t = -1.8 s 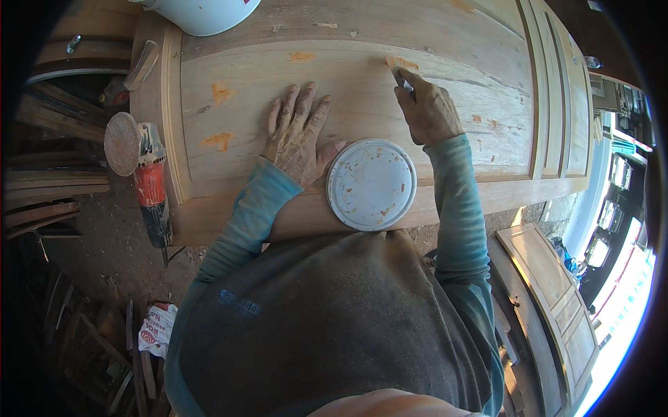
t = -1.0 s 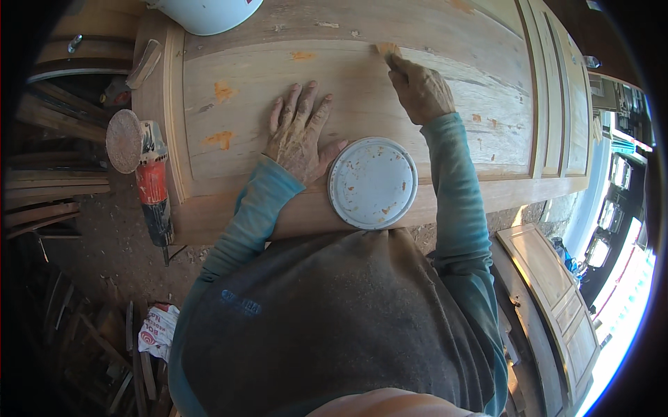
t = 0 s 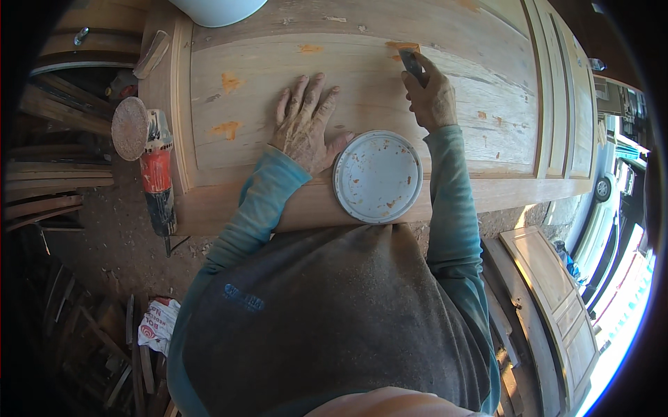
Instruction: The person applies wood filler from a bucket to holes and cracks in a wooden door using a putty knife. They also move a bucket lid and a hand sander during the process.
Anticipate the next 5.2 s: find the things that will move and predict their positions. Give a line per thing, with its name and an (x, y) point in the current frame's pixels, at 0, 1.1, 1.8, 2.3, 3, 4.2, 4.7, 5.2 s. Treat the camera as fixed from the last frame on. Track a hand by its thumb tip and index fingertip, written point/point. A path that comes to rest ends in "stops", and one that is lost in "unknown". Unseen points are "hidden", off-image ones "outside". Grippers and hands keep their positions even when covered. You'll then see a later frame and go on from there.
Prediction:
putty knife: (413, 65) (416, 59) (407, 61) (414, 62) (409, 63) (400, 56) (403, 62) (418, 63)
right hand: (408, 73)/(415, 52) (417, 77)/(416, 57) (403, 79)/(404, 59) (413, 73)/(408, 60) (410, 76)/(405, 64) (410, 77)/(402, 54) (409, 78)/(408, 61) (409, 70)/(422, 48)

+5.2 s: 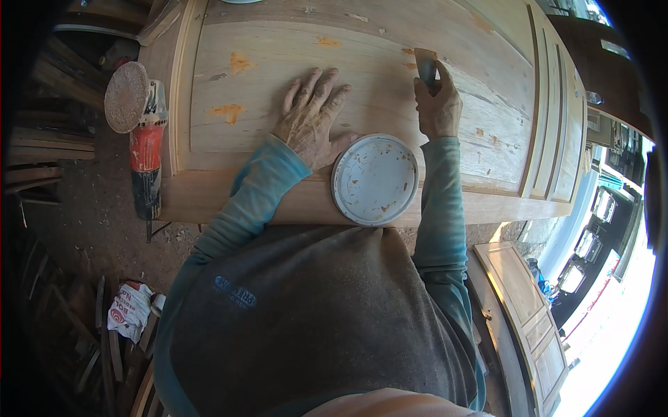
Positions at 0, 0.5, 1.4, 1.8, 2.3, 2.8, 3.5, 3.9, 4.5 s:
putty knife: (428, 74) (404, 80) outside outside outside (382, 3) (433, 50) (421, 61) (416, 73)
white wood filler bucket: (240, 1) (240, 1) (240, 1) outside outside outside outside outside outside
right hand: (419, 79)/(434, 60) (400, 92)/(406, 72) outside outside (430, 11)/(424, 8) (394, 13)/(405, 12) (441, 65)/(438, 59) (421, 77)/(425, 66) (414, 79)/(409, 62)

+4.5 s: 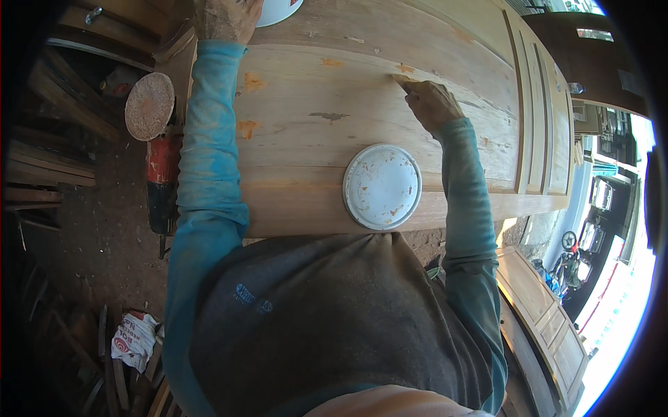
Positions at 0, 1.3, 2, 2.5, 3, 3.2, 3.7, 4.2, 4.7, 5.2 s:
putty knife: (408, 87) (448, 234) (477, 253) (486, 242) (482, 234) (481, 236) (477, 235) (482, 240) (474, 235) (476, 244)
white round bucket lid: (382, 187) (382, 187) (360, 177) (348, 166) (342, 161) (333, 148) outside outside outside outside
white wood filler bucket: (277, 9) outside outside outside outside outside outside outside outside outside
left hand: outside (288, 5)/outside (330, 137)/(327, 126) (312, 143)/(309, 135) (301, 150)/(300, 139) (292, 129)/(292, 117) outside outside outside outside
right hand: (407, 92)/(401, 78) (450, 233)/(451, 222) (478, 253)/(478, 245) (488, 241)/(487, 233) (485, 234)/(483, 225) (484, 234)/(481, 226) (478, 233)/(472, 230) (481, 240)/(474, 240) (475, 233)/(471, 228) (475, 242)/(469, 238)

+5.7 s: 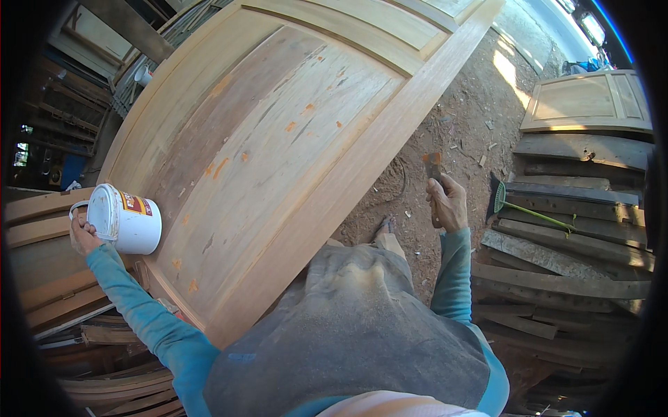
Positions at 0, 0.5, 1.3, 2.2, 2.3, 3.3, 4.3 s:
putty knife: (434, 176) (499, 170) (522, 146) (466, 43) (465, 36) (448, 49) (467, 33)
white round bucket lid: (101, 213) (142, 143) (241, 80) (273, 62) stops
white wood filler bucket: (126, 220) (200, 135) (277, 87) (286, 88) stops
left hand: (73, 213)/(75, 210) (86, 151)/(89, 142) (200, 62)/(190, 67) (377, 63)/(360, 49) (389, 75)/(368, 59) (382, 130)/(353, 120) (386, 79)/(362, 63)
right hand: (431, 180)/(429, 179) (498, 172)/(494, 172) (522, 144)/(519, 148) (467, 44)/(465, 49) (467, 37)/(464, 41) (450, 50)/(445, 54) (469, 33)/(464, 36)

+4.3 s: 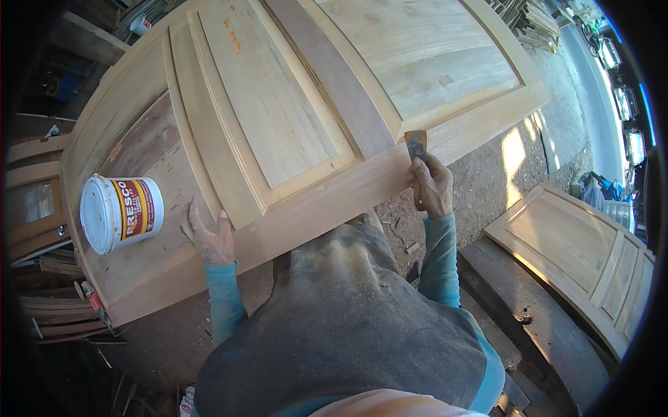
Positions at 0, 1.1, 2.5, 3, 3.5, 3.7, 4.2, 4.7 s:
putty knife: (417, 156) (428, 144) (294, 192) (327, 178) (333, 172) (326, 170) (267, 205) (255, 208)
left hand: (219, 216)/(192, 198) (252, 209)/(219, 190) (196, 255)/(176, 249) (207, 240)/(184, 232) (207, 244)/(185, 236) (201, 236)/(177, 225) (199, 237)/(175, 218) (204, 243)/(179, 216)
right hand: (416, 160)/(412, 157) (427, 147)/(422, 147) (291, 196)/(297, 197) (326, 182)/(328, 185) (333, 178)/(333, 178) (325, 175)/(326, 174) (263, 207)/(272, 209) (249, 213)/(259, 217)

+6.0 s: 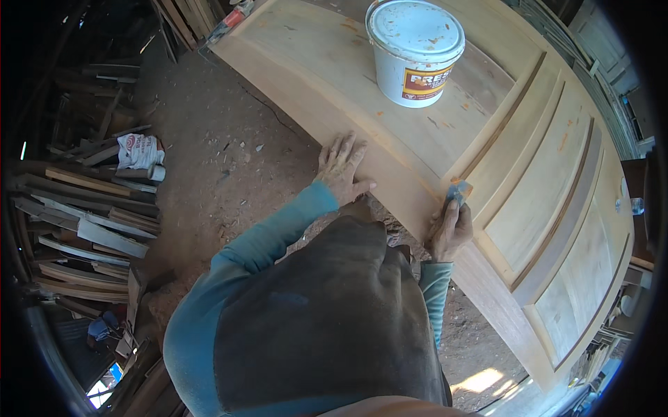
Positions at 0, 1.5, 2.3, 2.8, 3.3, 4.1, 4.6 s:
putty knife: (454, 200) (445, 176) (431, 176) (455, 176) (453, 113) (459, 91) (458, 52)
white round bucket lid: (416, 29) (416, 29) (416, 29) (420, 30) (421, 20) (413, 6) outside
left hand: (367, 179)/(358, 139) (364, 120)/(363, 83) (408, 55)/(400, 8) (418, 69)/(418, 22) (425, 51)/(418, 16) (410, 21)/(409, 4) (397, 11)/outside
right hand: (455, 197)/(446, 196) (444, 173)/(436, 183) (434, 176)/(426, 179) (457, 180)/(452, 170) (454, 114)/(449, 106) (463, 107)/(465, 105) (467, 55)/(472, 60)

